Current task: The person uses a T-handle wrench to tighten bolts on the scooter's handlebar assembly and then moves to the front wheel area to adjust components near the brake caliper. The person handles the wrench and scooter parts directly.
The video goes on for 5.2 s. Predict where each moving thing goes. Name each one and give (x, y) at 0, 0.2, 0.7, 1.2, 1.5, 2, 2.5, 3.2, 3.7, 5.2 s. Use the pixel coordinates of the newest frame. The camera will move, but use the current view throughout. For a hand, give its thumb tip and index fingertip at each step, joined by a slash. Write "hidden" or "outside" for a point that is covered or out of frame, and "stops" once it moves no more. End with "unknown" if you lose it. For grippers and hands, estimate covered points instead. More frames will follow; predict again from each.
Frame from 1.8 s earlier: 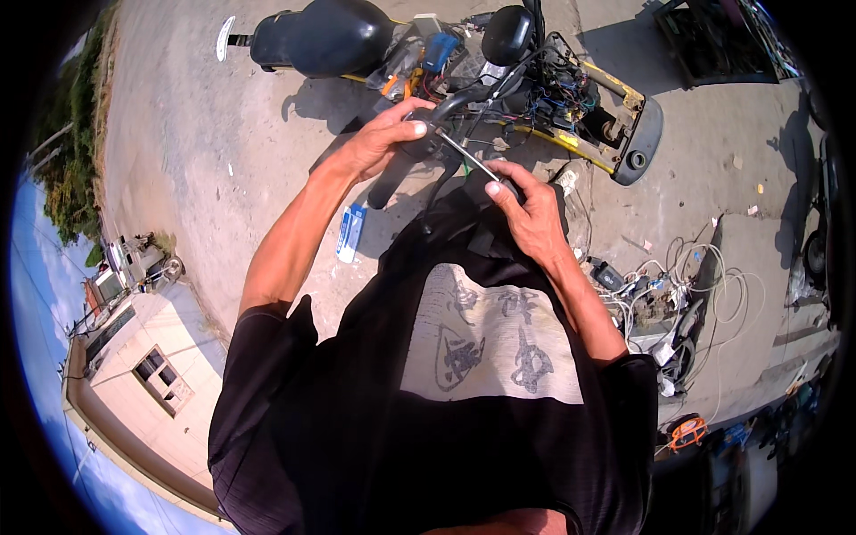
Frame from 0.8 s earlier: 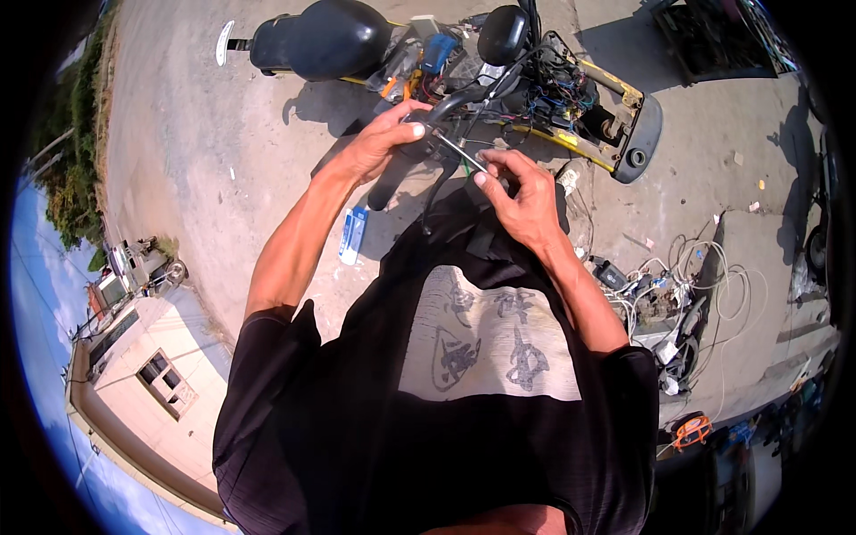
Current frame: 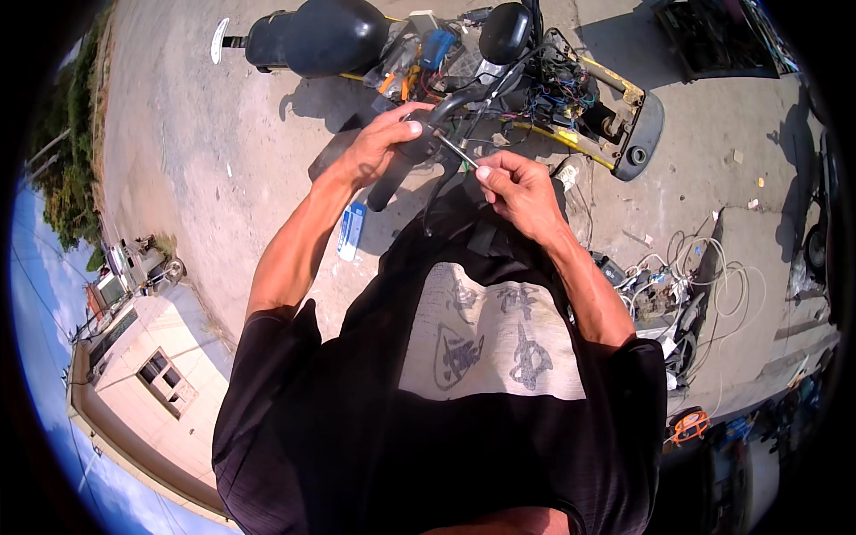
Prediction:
black-handled screwdriver-style wrench: (472, 162) (472, 162) (470, 160) (479, 170) (506, 165) (481, 165) (479, 166) (481, 169) stops
left hand: (419, 125)/(437, 111) (419, 125)/(438, 112) (418, 126)/(436, 113) (420, 128)/(432, 109) (428, 159)/(425, 110) (408, 150)/(400, 114) (411, 151)/(399, 118) (424, 150)/(411, 117) (401, 129)/(410, 115) (404, 128)/(422, 119)
right hand: (482, 172)/(475, 173) (479, 175)/(478, 162) (480, 167)/(468, 170) (490, 199)/(482, 177) (515, 200)/(515, 166) (493, 196)/(492, 169) (493, 196)/(492, 170) (498, 199)/(494, 169) (501, 196)/(497, 169) (499, 181)/(499, 173)

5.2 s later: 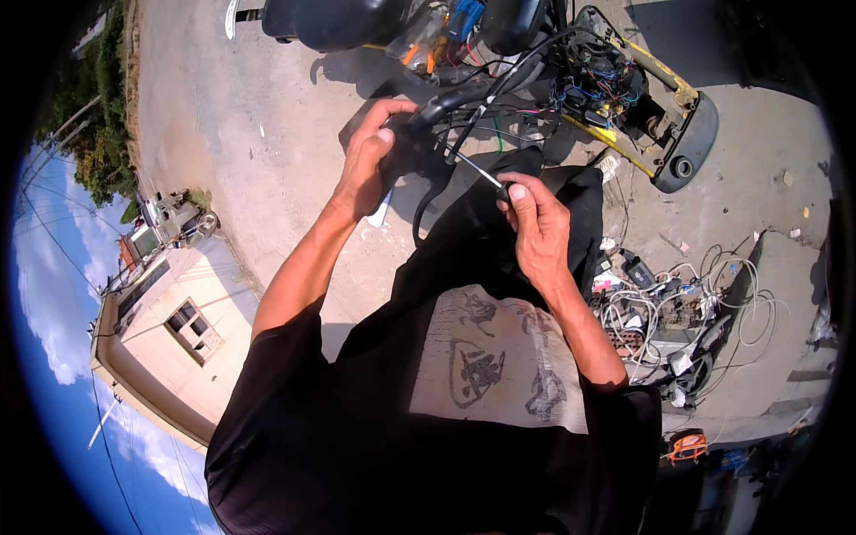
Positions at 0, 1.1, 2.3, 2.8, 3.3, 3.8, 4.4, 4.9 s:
black-handled screwdriver-style wrench: (491, 179) (506, 167) (498, 171) (503, 163) (491, 170) (487, 175) stops
left hand: (390, 134)/(420, 116) (408, 116)/(435, 102) (421, 151)/(428, 104) (419, 141)/(426, 104) (412, 142)/(420, 106) (406, 142)/(414, 103) (400, 145)/(406, 106) (402, 145)/(405, 107)
right hand: (505, 195)/(506, 184) (524, 179)/(518, 171) (522, 169)/(509, 171) (516, 177)/(513, 163) (510, 177)/(494, 177) (507, 180)/(493, 181) (504, 178)/(499, 175) (500, 186)/(489, 174)

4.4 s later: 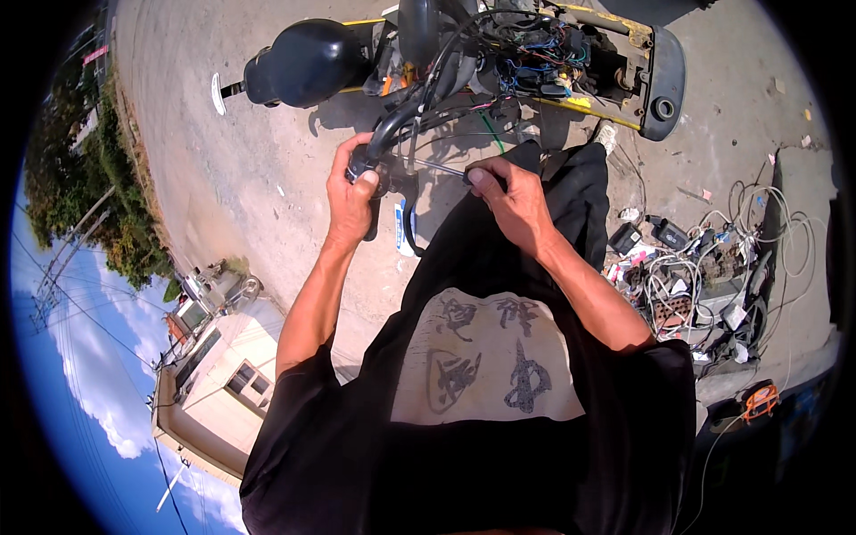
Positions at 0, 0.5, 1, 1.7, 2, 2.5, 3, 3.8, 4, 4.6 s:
black-handled screwdriver-style wrench: (457, 173) (457, 176) (457, 183) (457, 177) (457, 175) (443, 168) (436, 166) (441, 172) (431, 171) (464, 171)
right hand: (474, 174)/(473, 172) (476, 182)/(466, 174) (471, 181)/(462, 184) (475, 184)/(463, 177) (469, 181)/(464, 174) (465, 187)/(455, 169) (460, 183)/(449, 163) (457, 173)/(444, 164) (454, 182)/(443, 166) (487, 189)/(473, 170)

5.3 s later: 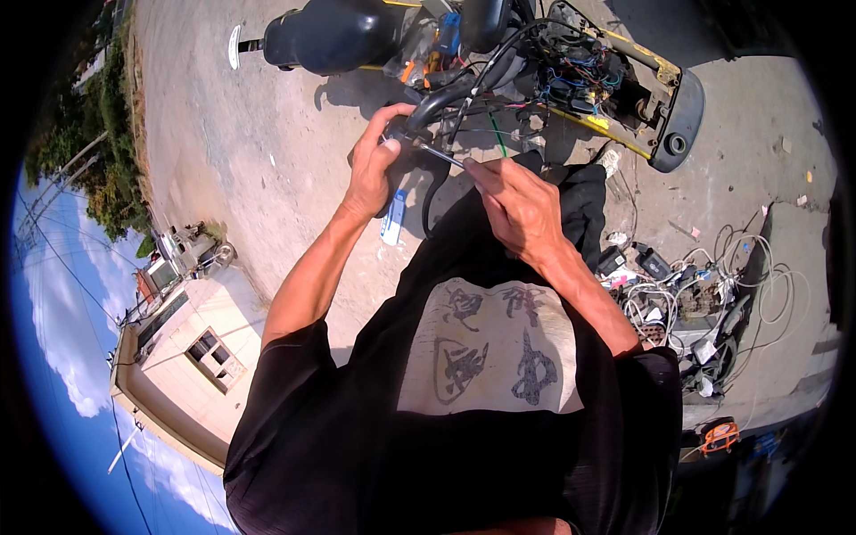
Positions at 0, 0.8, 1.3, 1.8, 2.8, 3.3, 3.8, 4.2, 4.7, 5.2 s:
black-handled screwdriver-style wrench: (461, 165) (460, 172) (451, 160) (459, 165) (506, 163) (674, 186) (701, 189) (707, 183) (704, 202) (703, 242)
black scooter handlebar assembly: (488, 67) (488, 67) (488, 67) (488, 67) (488, 67) (510, 54) (507, 51) (505, 51) (512, 39) (511, 47)
left hand: (395, 142)/(411, 111) (395, 149)/(416, 119) (394, 133)/(422, 114) (402, 133)/(418, 113) (446, 179)/(400, 102) (444, 144)/(392, 103) (426, 147)/(385, 120) (429, 166)/(386, 134) (416, 153)/(397, 141) (419, 174)/(390, 143)
right hand: (494, 190)/(475, 167) (478, 179)/(470, 175) (485, 187)/(469, 160) (470, 171)/(465, 177) (516, 169)/(519, 192) (669, 192)/(662, 202) (696, 197)/(692, 204) (701, 192)/(699, 199) (695, 210)/(694, 216) (694, 245)/(693, 256)

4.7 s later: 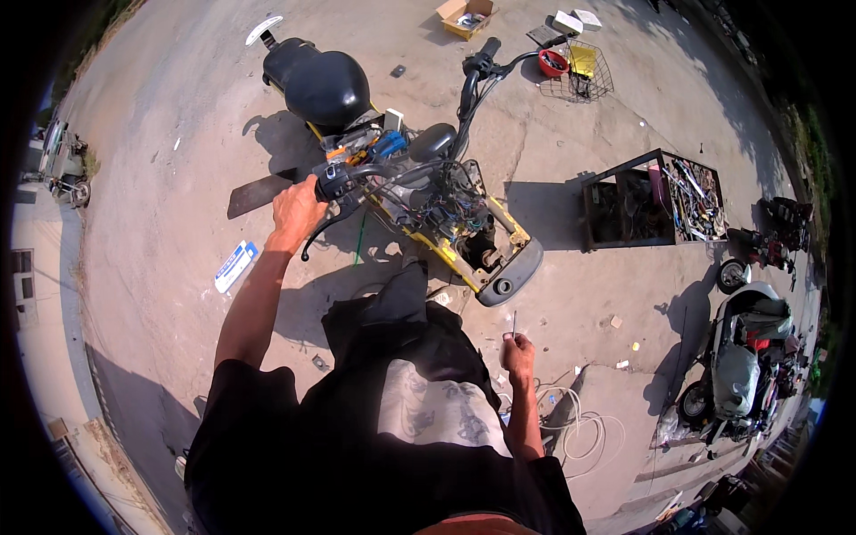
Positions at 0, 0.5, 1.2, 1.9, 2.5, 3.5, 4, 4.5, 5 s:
black-handled screwdriver-style wrench: (514, 330) (507, 365) (512, 313) (376, 204) (372, 218) (367, 220) (366, 217) (361, 215) (455, 242)
left hand: (320, 202)/(314, 185) (316, 214)/(313, 182) (347, 209)/(340, 163) (345, 207)/(337, 164) (353, 156)/(356, 181) (342, 158)/(349, 180) (342, 161)/(348, 181) (340, 161)/(348, 178) (348, 155)/(352, 181)
right hand: (505, 334)/(503, 340) (498, 367)/(496, 376) (504, 314)/(505, 325) (363, 215)/(367, 227) (373, 229)/(378, 238) (368, 233)/(367, 240) (369, 224)/(370, 236) (363, 220)/(361, 242) (448, 241)/(442, 255)

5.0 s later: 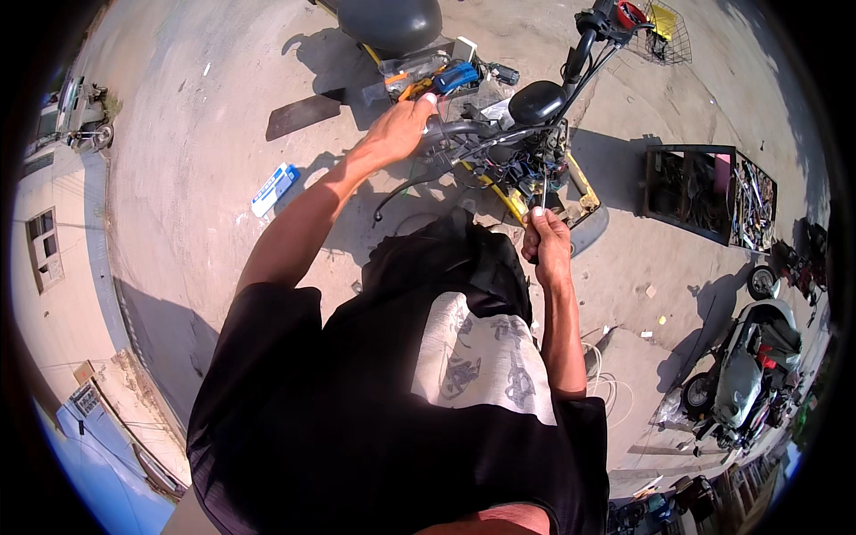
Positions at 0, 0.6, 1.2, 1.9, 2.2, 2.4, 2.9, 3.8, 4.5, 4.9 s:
black-handled screwdriver-style wrench: (542, 211) (547, 318) (555, 322) (578, 334) (569, 352) (573, 348) (539, 252) (572, 310) (609, 373) (615, 367)
black scooter handlebar assembly: (534, 130) (534, 132) (534, 128) (535, 127) (535, 124) (535, 125) (526, 124) (555, 103) stops
left hand: (435, 99)/(432, 125) (432, 183)/(416, 107) (383, 180)/(369, 137) (430, 152)/(423, 98) (431, 147)/(419, 96) (432, 146)/(420, 97) (426, 148)/(416, 95) (433, 178)/(421, 140) (544, 383)/(547, 379) (565, 376)/(566, 372)
right hand: (535, 209)/(526, 223) (538, 317)/(535, 323) (544, 324)/(541, 334) (569, 335)/(566, 337) (562, 351)/(559, 354) (564, 348)/(564, 347) (534, 265)/(538, 248) (568, 319)/(572, 317) (611, 392)/(609, 387) (619, 377)/(617, 375)

